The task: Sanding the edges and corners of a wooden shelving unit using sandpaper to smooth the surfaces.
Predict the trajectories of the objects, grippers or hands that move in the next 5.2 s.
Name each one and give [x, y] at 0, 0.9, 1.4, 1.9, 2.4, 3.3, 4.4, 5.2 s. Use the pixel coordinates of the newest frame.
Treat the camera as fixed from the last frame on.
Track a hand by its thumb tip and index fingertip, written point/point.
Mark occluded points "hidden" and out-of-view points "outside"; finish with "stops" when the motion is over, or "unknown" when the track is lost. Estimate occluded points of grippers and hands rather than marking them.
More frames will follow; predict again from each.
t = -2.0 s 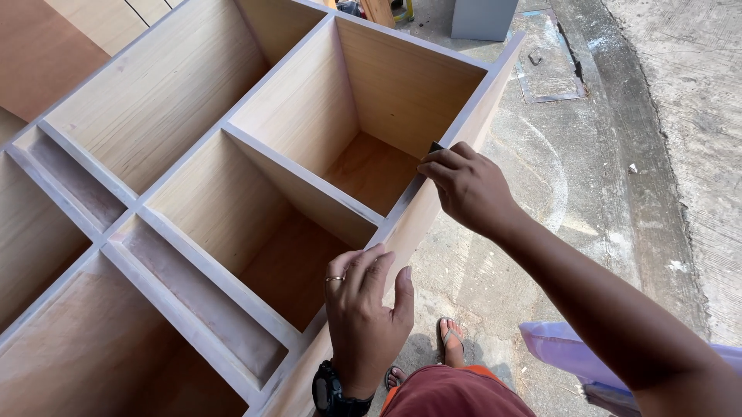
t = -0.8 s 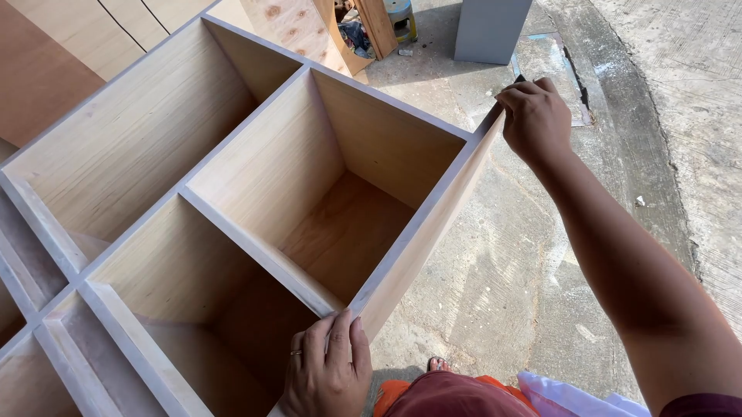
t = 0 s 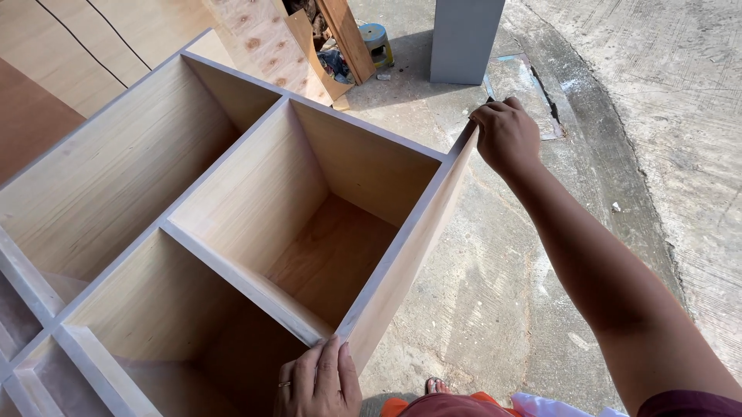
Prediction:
folded dark sandpaper: [490, 101] [492, 103] [495, 104] [489, 105] [492, 102] [485, 106] [487, 99] [464, 135]
left hand: [344, 344]/[337, 335] [346, 345]/[337, 336] [348, 342]/[338, 334] [347, 342]/[338, 334] [344, 340]/[337, 334] [345, 356]/[337, 340] [313, 397]/[295, 381] [313, 396]/[294, 380]
right hand: [487, 118]/[473, 124] [492, 122]/[475, 123] [492, 120]/[478, 123] [488, 122]/[476, 131] [489, 123]/[478, 131] [480, 124]/[471, 135] [477, 117]/[470, 126] [454, 154]/[442, 157]

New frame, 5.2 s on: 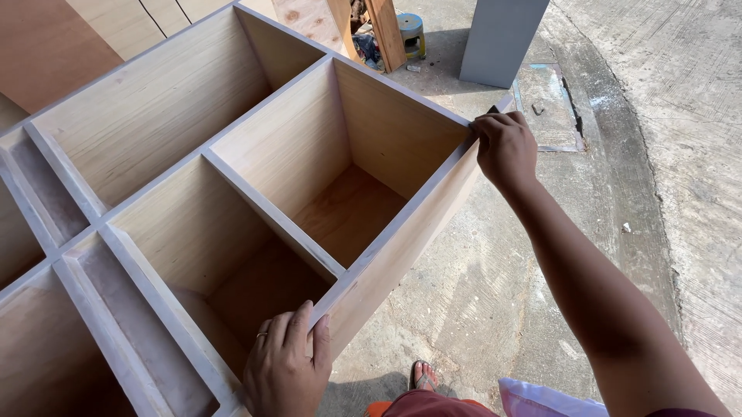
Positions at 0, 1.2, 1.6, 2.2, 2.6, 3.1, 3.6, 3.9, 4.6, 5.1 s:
folded dark sandpaper: [493, 111] [378, 242] [388, 238] [283, 347] [242, 383] [239, 390] outside outside outside outside
left hand: [323, 320]/[308, 305] [284, 390]/[281, 374] outside outside outside outside outside outside outside outside
right hand: [480, 129]/[469, 131] [384, 256]/[366, 258] [385, 253]/[371, 256] [289, 363]/[277, 366] [249, 403]/[236, 413] outside outside outside outside outside

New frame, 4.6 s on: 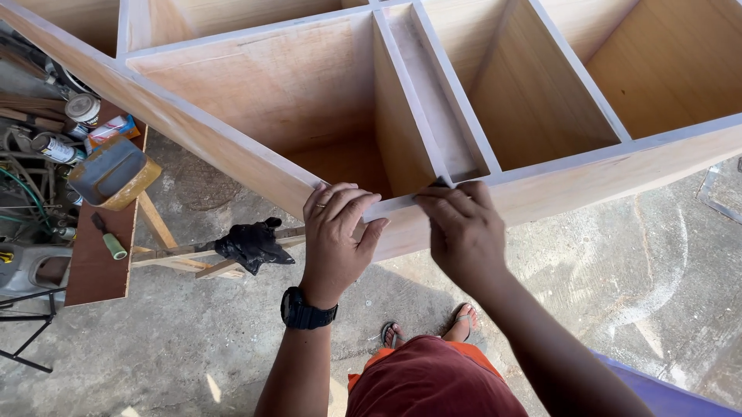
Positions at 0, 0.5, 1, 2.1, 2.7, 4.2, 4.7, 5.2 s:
folded dark sandpaper: [441, 183] [386, 192] [489, 178] [616, 147] [729, 115] outside outside outside
left hand: [389, 218]/[379, 195] [375, 222]/[351, 175] [377, 226]/[353, 180] [482, 222]/[478, 196] [555, 208]/[554, 185] [634, 165]/[617, 131] [642, 164]/[613, 129] [613, 174]/[588, 137]
right hand: [432, 203]/[416, 203] [388, 213]/[372, 217] [484, 200]/[465, 200] [603, 167]/[582, 159] [697, 134]/[674, 129] outside outside outside

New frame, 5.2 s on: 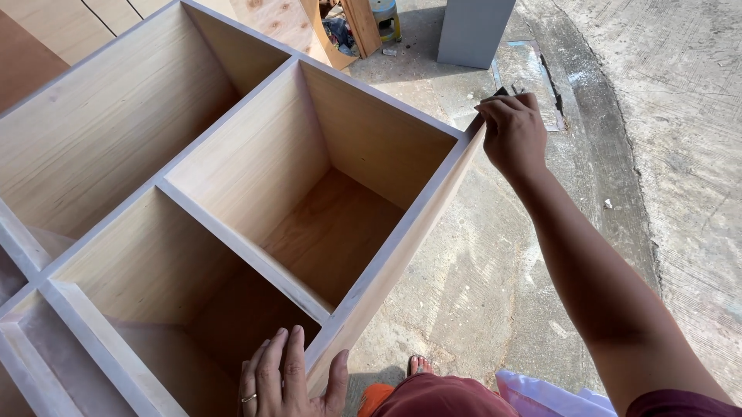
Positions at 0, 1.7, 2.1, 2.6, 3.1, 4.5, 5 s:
folded dark sandpaper: [501, 93] [464, 269] [460, 152] [551, 87] [502, 101] outside outside
left hand: [340, 352]/[295, 330] [376, 348]/[367, 328] [414, 306]/[399, 282] [408, 304]/[387, 278] [365, 340]/[343, 314] outside outside
right hand: [483, 111]/[474, 114] [466, 252]/[466, 250] [472, 159]/[451, 151] [551, 96]/[531, 82] [505, 124]/[480, 112] outside outside

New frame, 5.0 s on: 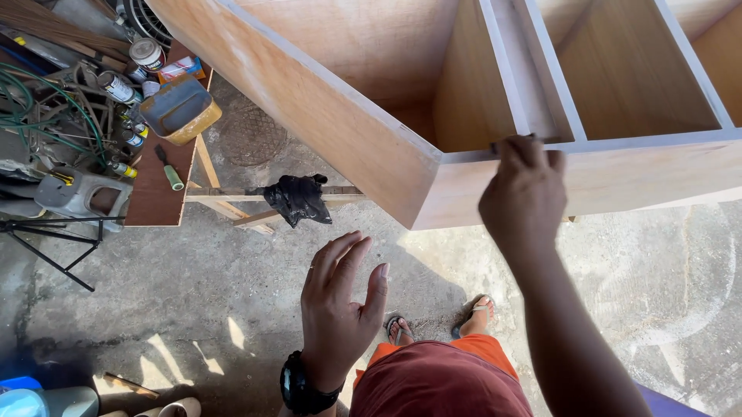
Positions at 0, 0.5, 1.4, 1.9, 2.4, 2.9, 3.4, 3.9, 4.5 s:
folded dark sandpaper: [499, 147] [422, 233] hidden hidden hidden outside outside outside [688, 234]
left hand: [382, 266]/[371, 241] [400, 249]/[397, 229] [472, 206]/[465, 197] [644, 171]/[636, 153] [690, 182]/[673, 160] [697, 174]/[692, 136] [690, 190]/[696, 138] [710, 182]/[711, 136] outside
right hand: [501, 179]/[479, 148] [435, 241]/[412, 235] [474, 200]/[464, 219] unknown

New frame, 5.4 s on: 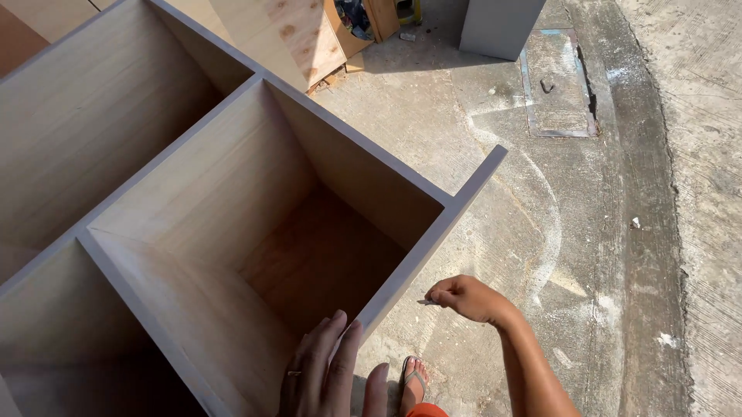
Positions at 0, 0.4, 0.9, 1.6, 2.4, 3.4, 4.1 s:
folded dark sandpaper: [428, 302] [441, 181] [419, 160] [394, 148] [395, 152] [431, 166] [429, 162]
left hand: [380, 361]/[358, 326] [387, 346]/[350, 305] [392, 350]/[349, 308] [384, 350]/[348, 308] [387, 351]/[346, 307] stops
right hand: [434, 293]/[428, 302] [445, 199]/[427, 194] [419, 182]/[406, 172] [397, 161]/[399, 176] [399, 162]/[393, 173] [429, 184]/[416, 183] [443, 182]/[429, 189]

